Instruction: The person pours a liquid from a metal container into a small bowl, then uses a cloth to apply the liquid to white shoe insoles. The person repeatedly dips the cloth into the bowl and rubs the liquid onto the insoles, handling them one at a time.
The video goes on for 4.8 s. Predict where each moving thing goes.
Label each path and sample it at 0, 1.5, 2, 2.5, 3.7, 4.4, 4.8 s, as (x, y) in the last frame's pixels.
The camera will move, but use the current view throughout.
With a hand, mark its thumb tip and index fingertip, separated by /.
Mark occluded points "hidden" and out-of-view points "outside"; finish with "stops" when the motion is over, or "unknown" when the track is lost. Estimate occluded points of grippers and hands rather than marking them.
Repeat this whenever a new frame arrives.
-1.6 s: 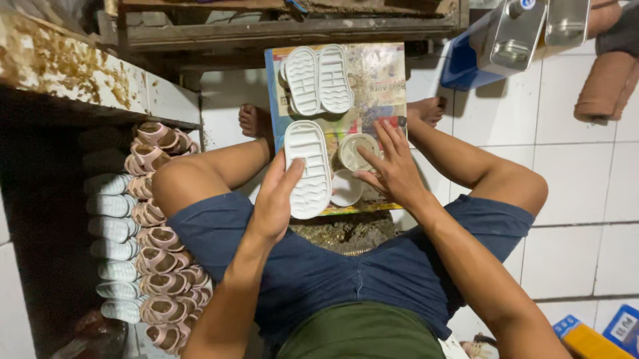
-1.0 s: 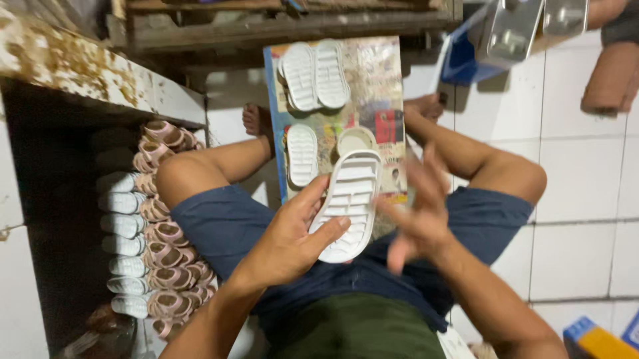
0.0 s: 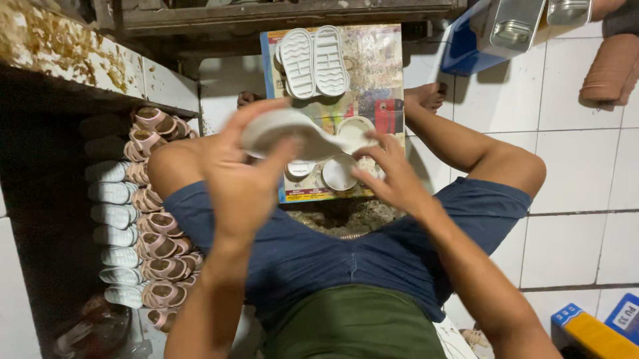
white ribbed shoe sole: (298, 138) (390, 173) (344, 136) (368, 180) (358, 192) (345, 200) (329, 146)
left hand: (302, 136)/(287, 97) (385, 192)/(385, 133) (360, 169)/(341, 117) (332, 165)/(358, 135) (338, 197)/(349, 156) (320, 180)/(342, 160) (305, 124)/(321, 119)
right hand: (355, 179)/(356, 157) (394, 250)/(394, 184) (356, 257)/(363, 201) (354, 252)/(349, 189) (368, 230)/(379, 163) (330, 249)/(335, 186) (401, 134)/(386, 115)

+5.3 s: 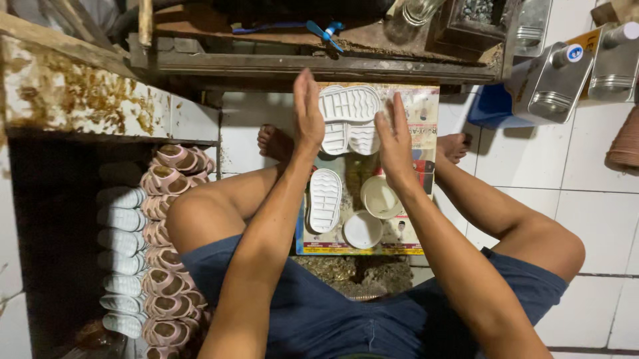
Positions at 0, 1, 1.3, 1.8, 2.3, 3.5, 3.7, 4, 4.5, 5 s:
white ribbed shoe sole: (324, 199) (352, 257) (393, 310) (422, 293) (318, 254) (457, 344) (440, 318) (397, 305) (394, 311) (374, 294)
left hand: (312, 81)/(308, 67) (357, 274)/(361, 225) (393, 330)/(398, 270) (416, 304)/(418, 262) (311, 243)/(310, 214) (426, 327)/(427, 269) (422, 314)/(406, 250) (399, 297)/(365, 251) (358, 277)/(397, 252) (355, 265)/(374, 225)
right hand: (378, 118)/(398, 93) (411, 263)/(415, 241) outside/(414, 311) (367, 341)/(393, 308) (374, 219)/(383, 188) outside/(437, 293) outside/(420, 319) outside/(390, 301) outside/(369, 295) (354, 357)/(358, 276)

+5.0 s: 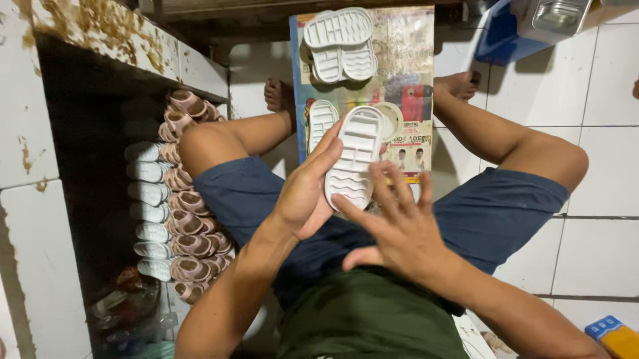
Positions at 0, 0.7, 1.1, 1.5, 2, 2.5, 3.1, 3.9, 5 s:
white ribbed shoe sole: (354, 160) (377, 187) (364, 181) (346, 108) (344, 62) stops
white ribbed shoe sole: (323, 126) (323, 126) (323, 126) (323, 126) (323, 126) (324, 121) (336, 120) (415, 147) (312, 128)
left hand: (341, 148)/(362, 121) (354, 182)/(364, 144) (339, 167)/(364, 148) (316, 107)/(320, 95) (330, 85)/(313, 69) (324, 147)/(321, 113) (332, 134)/(341, 118) (390, 177)/(392, 138) (316, 154)/(319, 118)
right hand: (349, 247)/(351, 175) (375, 214)/(385, 145) (364, 219)/(364, 170) (400, 109)/(395, 95) (374, 85)/(393, 57) (381, 149)/(388, 115) (387, 146)/(400, 139) (410, 230)/(416, 170) (388, 148)/(396, 130)

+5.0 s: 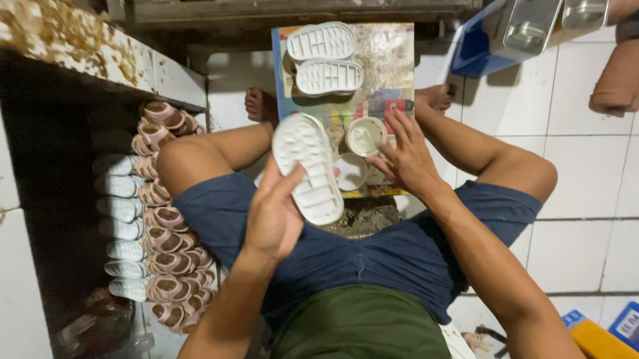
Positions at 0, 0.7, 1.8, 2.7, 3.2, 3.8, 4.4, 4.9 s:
white ribbed shoe sole: (308, 169) (405, 216) (387, 165) (376, 186) (385, 213) (361, 217) (332, 127) (306, 57)
left hand: (303, 174)/(304, 135) (382, 232)/(386, 178) (368, 169)/(346, 122) (338, 157)/(363, 130) (346, 207)/(358, 165) (333, 196)/(350, 171) (317, 133)/(329, 110) (319, 145)/(302, 121)
right hand: (371, 160)/(379, 142) (417, 245)/(406, 182) (393, 260)/(377, 206) (337, 259)/(345, 183) (380, 238)/(393, 164) (353, 229)/(363, 170) (338, 169)/(391, 114) (305, 96)/(349, 49)

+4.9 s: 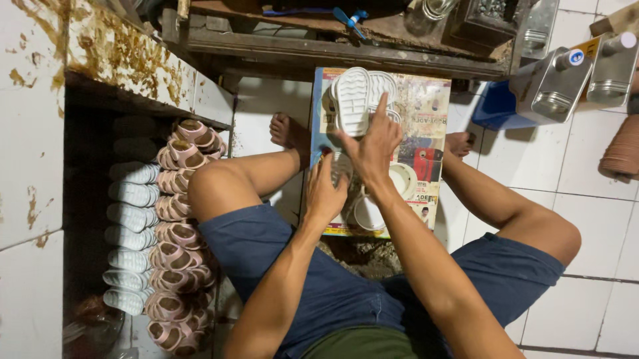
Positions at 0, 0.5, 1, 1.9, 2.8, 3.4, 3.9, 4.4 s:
white ribbed shoe sole: (340, 172) (346, 175) (361, 207) (420, 240) (343, 206) (410, 268) (461, 263) (418, 228)
left hand: (344, 179)/(330, 153) (343, 170)/(350, 158) (364, 211)/(369, 179) (420, 259)/(419, 213) (338, 207)/(335, 183) (408, 281)/(419, 241) (439, 268)/(438, 220) (416, 242)/(397, 199)
right hand: (338, 132)/(390, 96) (386, 205)/(397, 171) (391, 201)/(399, 175) (439, 322)/(432, 249) (388, 204)/(397, 178) outside/(430, 273) (454, 328)/(454, 250) (409, 309)/(416, 248)

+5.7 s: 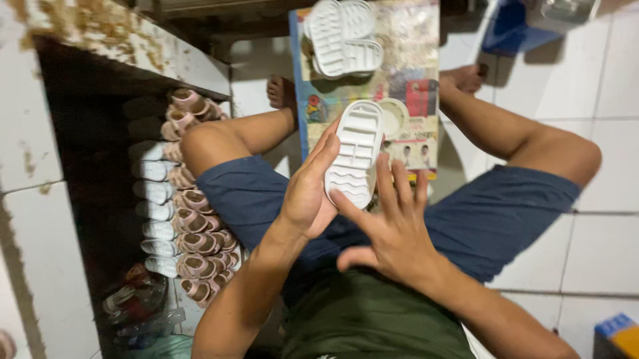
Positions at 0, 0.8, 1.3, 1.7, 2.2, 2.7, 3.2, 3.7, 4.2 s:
white ribbed shoe sole: (354, 155) (365, 172) (380, 60) (370, 40) (359, 28) stops
left hand: (331, 136)/(358, 112) (336, 158)/(358, 132) (348, 119)/(343, 103) (336, 126)/(335, 144) (332, 118)/(334, 139) (345, 124)/(343, 130) (342, 114)/(342, 132) (300, 105)/(306, 117) (5, 314)/(42, 310)
right hand: (342, 259)/(341, 193) (349, 230)/(353, 168) (373, 96)/(430, 43) (364, 83)/(401, 24) (371, 88)/(412, 31) (397, 129)/(434, 84) (379, 127)/(418, 67) (366, 127)/(397, 71) (367, 124)/(393, 76)

